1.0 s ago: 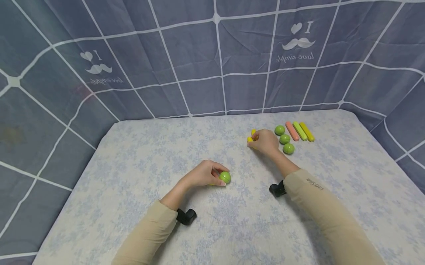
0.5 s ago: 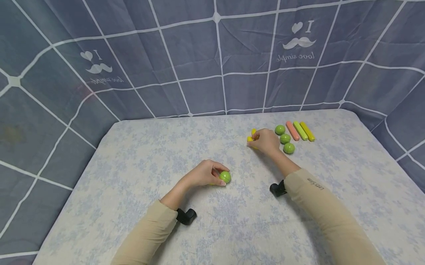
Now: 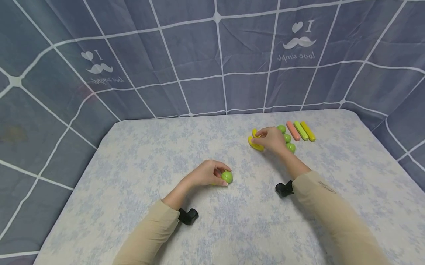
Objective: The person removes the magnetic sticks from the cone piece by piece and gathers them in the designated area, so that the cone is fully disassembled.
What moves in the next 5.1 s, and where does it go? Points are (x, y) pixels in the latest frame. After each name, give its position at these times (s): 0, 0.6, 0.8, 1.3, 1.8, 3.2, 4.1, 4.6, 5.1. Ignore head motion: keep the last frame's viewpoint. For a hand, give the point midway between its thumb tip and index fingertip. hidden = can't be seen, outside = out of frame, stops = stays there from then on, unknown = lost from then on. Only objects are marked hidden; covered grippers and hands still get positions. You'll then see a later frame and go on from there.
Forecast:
green magnetic ball: (227, 177) (228, 178) (228, 178) (228, 178) (227, 177) (234, 146) (236, 149) (241, 156) (241, 163)
curved yellow magnetic stick: hidden (212, 183) (212, 183) (212, 181) (212, 180) (216, 146) (218, 146) (223, 151) (225, 156)
left hand: (227, 178) (224, 176) (220, 176) (211, 180) (210, 184) (210, 140) (215, 140) (220, 145) (222, 149)
right hand: (252, 138) (236, 159) (229, 167) (223, 175) (221, 178) (229, 143) (231, 147) (236, 155) (236, 162)

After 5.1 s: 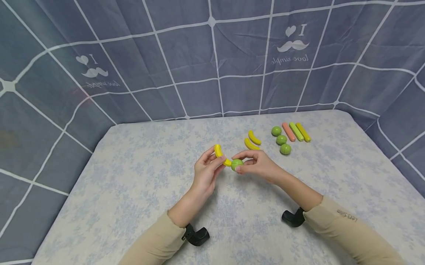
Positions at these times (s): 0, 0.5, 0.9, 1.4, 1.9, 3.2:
green magnetic ball: (237, 166) (237, 168) (237, 171) (236, 172) (246, 175) (288, 158)
curved yellow magnetic stick: (221, 158) (222, 160) (222, 162) (221, 162) (200, 156) (232, 153)
left hand: (219, 151) (220, 153) (220, 155) (219, 156) (199, 150) (230, 146)
right hand: (233, 164) (232, 167) (232, 169) (231, 171) (241, 175) (284, 157)

